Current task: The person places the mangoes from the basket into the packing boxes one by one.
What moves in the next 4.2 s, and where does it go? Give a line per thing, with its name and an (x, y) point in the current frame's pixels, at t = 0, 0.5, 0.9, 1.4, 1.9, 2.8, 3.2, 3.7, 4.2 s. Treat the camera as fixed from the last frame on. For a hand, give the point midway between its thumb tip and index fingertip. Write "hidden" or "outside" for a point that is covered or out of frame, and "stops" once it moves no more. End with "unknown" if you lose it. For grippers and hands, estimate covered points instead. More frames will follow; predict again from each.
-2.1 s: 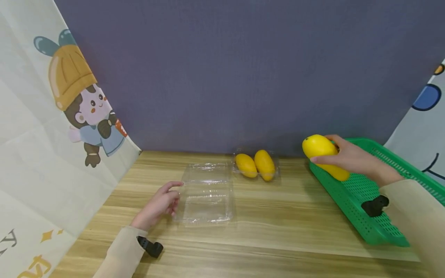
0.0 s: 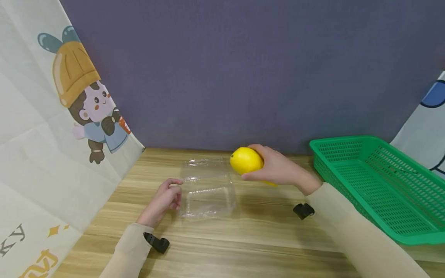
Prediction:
large yellow mango: (252, 165) (241, 164) (230, 167) (218, 173) (211, 179) (206, 192) (206, 195) stops
right hand: (246, 163) (233, 162) (222, 166) (209, 173) (201, 179) (200, 192) (201, 194) (202, 194) (207, 181)

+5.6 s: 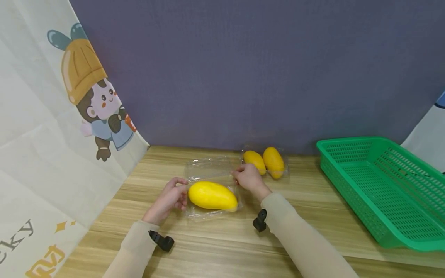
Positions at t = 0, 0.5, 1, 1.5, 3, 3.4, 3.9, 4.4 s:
right hand: (234, 174) (234, 173) (235, 173) (238, 172) (243, 187) (243, 187) (246, 199) (247, 209)

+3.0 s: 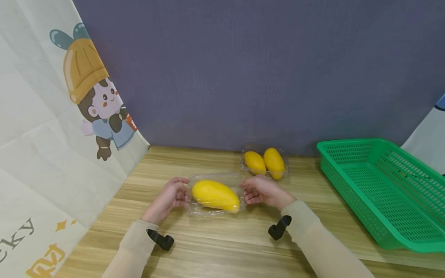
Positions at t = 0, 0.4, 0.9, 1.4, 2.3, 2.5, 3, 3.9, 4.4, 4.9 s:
large yellow mango: (216, 195) (216, 194) (216, 194) (217, 194) (218, 194) (220, 194) (225, 194) (235, 193) (235, 194) (239, 195)
clear plastic clamshell box: (216, 195) (216, 194) (217, 194) (217, 194) (218, 194) (220, 194) (225, 194) (235, 193) (235, 193) (239, 194)
left hand: (187, 187) (190, 187) (190, 187) (190, 186) (191, 187) (193, 187) (198, 189) (208, 206) (209, 209) (212, 211)
right hand: (243, 187) (243, 187) (246, 199) (247, 209) (247, 211) (249, 211) (254, 212) (264, 211) (264, 214) (268, 217)

